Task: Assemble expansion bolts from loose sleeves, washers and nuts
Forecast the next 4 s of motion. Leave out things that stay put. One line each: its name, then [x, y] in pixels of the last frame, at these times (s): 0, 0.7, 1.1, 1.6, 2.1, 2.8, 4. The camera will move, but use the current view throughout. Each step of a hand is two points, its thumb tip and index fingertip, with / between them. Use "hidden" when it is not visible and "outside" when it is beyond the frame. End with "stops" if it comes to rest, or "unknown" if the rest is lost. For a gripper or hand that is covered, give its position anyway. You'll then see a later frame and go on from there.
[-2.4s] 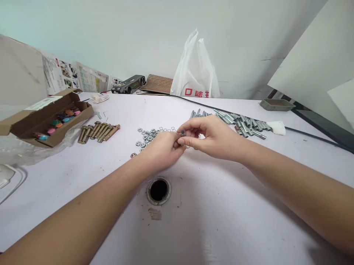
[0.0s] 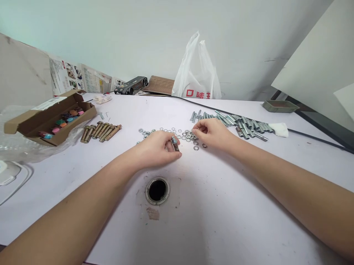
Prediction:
silver flat washer: hidden [179, 125] [178, 138] hidden hidden hidden hidden
left hand: [180, 155]/[179, 150] [181, 145]/[171, 150] [181, 147]/[175, 151] [175, 154]/[171, 153] [134, 147]/[134, 140] unknown
right hand: [196, 133]/[195, 134] [180, 125]/[188, 130] [177, 137]/[185, 140] [174, 142]/[178, 142] [176, 134]/[180, 135] [180, 129]/[184, 131] [175, 129]/[188, 134]

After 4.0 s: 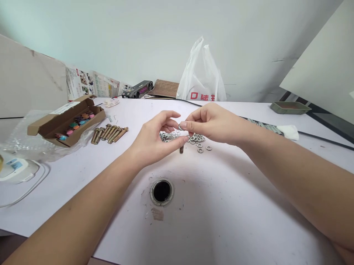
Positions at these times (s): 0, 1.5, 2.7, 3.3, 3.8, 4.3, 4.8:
silver hex nut: [181, 127] [183, 142] stops
left hand: [185, 139]/[181, 122] [188, 152]/[180, 153] [188, 151]/[177, 154] [186, 153]/[185, 152] [185, 152]/[184, 151] [186, 153]/[180, 152] [185, 153]/[179, 152]
right hand: [179, 130]/[192, 136] [186, 145]/[186, 142] [187, 149]/[183, 138] [193, 113]/[205, 141] [194, 110]/[205, 141] [191, 113]/[199, 141] [196, 107]/[197, 135]

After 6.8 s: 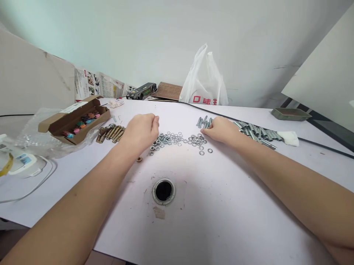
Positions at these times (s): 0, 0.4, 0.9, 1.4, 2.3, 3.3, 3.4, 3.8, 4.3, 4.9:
silver bolt: hidden [194, 124] [172, 129] [161, 129] [173, 140] [176, 143] [176, 144] [175, 144] [180, 144] [179, 141]
silver metal sleeve: hidden hidden hidden hidden hidden hidden hidden hidden [182, 130] [179, 137]
left hand: [155, 120]/[153, 128] [165, 125]/[154, 136] [176, 131]/[171, 138] [163, 134]/[156, 136] [176, 146]/[169, 147] [178, 147]/[172, 150] [177, 146]/[170, 150] [177, 147]/[169, 150] [182, 149]/[173, 151] [180, 148]/[170, 151]
right hand: [203, 132]/[214, 134] [204, 128]/[216, 132] [182, 143]/[183, 148] [170, 145]/[172, 145] [197, 134]/[197, 136] [231, 128]/[241, 126] [232, 127]/[244, 125] [243, 142]/[250, 135] [182, 133]/[185, 138] [181, 145]/[181, 144]

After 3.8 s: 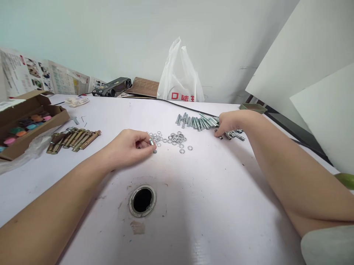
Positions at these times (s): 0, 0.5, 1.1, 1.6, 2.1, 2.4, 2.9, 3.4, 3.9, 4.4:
silver metal sleeve: hidden [159, 131] [157, 138] [159, 147] [158, 146] [159, 146] [159, 146] [156, 148] [152, 149] [157, 147]
silver flat washer: hidden hidden hidden hidden hidden [171, 139] [158, 137] [156, 145] [151, 147] [157, 145]
left hand: [155, 149]/[146, 153] [161, 151]/[151, 155] [159, 150]/[148, 155] [158, 156]/[155, 157] [160, 153]/[151, 156] [161, 153]/[149, 155] [161, 152]/[153, 155] [159, 154]/[152, 156] [154, 155]/[141, 157] [160, 152]/[154, 154]
right hand: [219, 137]/[224, 130] [158, 134]/[163, 139] [158, 147]/[159, 145] [170, 135]/[164, 128] [179, 135]/[172, 138] [174, 142]/[174, 139] [157, 134]/[163, 140] [153, 142]/[157, 146] [160, 145]/[163, 148] [156, 142]/[171, 143]

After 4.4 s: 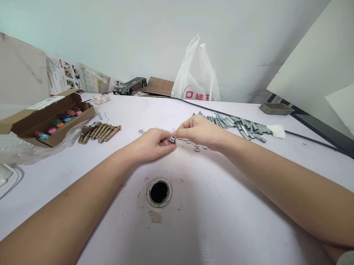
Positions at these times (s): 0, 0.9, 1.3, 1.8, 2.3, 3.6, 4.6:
silver bolt: [173, 141] [173, 140] [171, 139] [172, 140] [172, 140] [125, 128] [118, 131]
silver metal sleeve: [173, 142] [173, 141] [173, 142] [172, 142] [172, 143] hidden [117, 133]
silver hex nut: hidden [174, 132] [172, 136] [172, 137] [172, 138] [127, 127] [123, 127]
left hand: [176, 146]/[169, 148] [176, 148]/[167, 149] [176, 147]/[168, 150] [177, 149]/[167, 150] [176, 149]/[165, 150] [127, 133]/[119, 135] [173, 128]/[165, 139]
right hand: [173, 136]/[188, 139] [180, 134]/[172, 133] [176, 141]/[171, 140] [185, 117]/[203, 136] [193, 109]/[196, 137] [220, 116]/[230, 121] [180, 139]/[180, 144]

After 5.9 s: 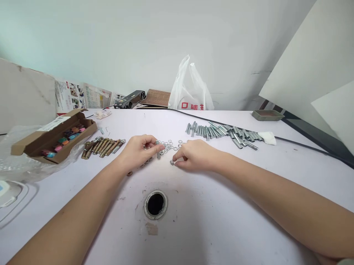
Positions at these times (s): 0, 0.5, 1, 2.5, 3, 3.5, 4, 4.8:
silver bolt: [158, 151] [163, 152] [167, 154] [170, 154] [170, 156] [170, 157] [165, 159] [164, 150]
silver metal sleeve: hidden hidden hidden [170, 155] [170, 157] [170, 158] [165, 160] [163, 152]
silver flat washer: hidden hidden hidden hidden [189, 154] [177, 148] [165, 158] [164, 150]
left hand: [165, 146]/[156, 150] [170, 156]/[163, 158] [174, 158]/[168, 160] [174, 164]/[169, 165] [173, 164]/[170, 163] [170, 164]/[165, 165] [165, 165]/[155, 164] [167, 157]/[159, 158]
right hand: [180, 162]/[175, 164] [235, 141]/[246, 137] [222, 140]/[230, 137] [179, 147]/[179, 144] [188, 156]/[195, 158] [177, 149]/[190, 153] [172, 144]/[182, 150] [162, 144]/[173, 151]

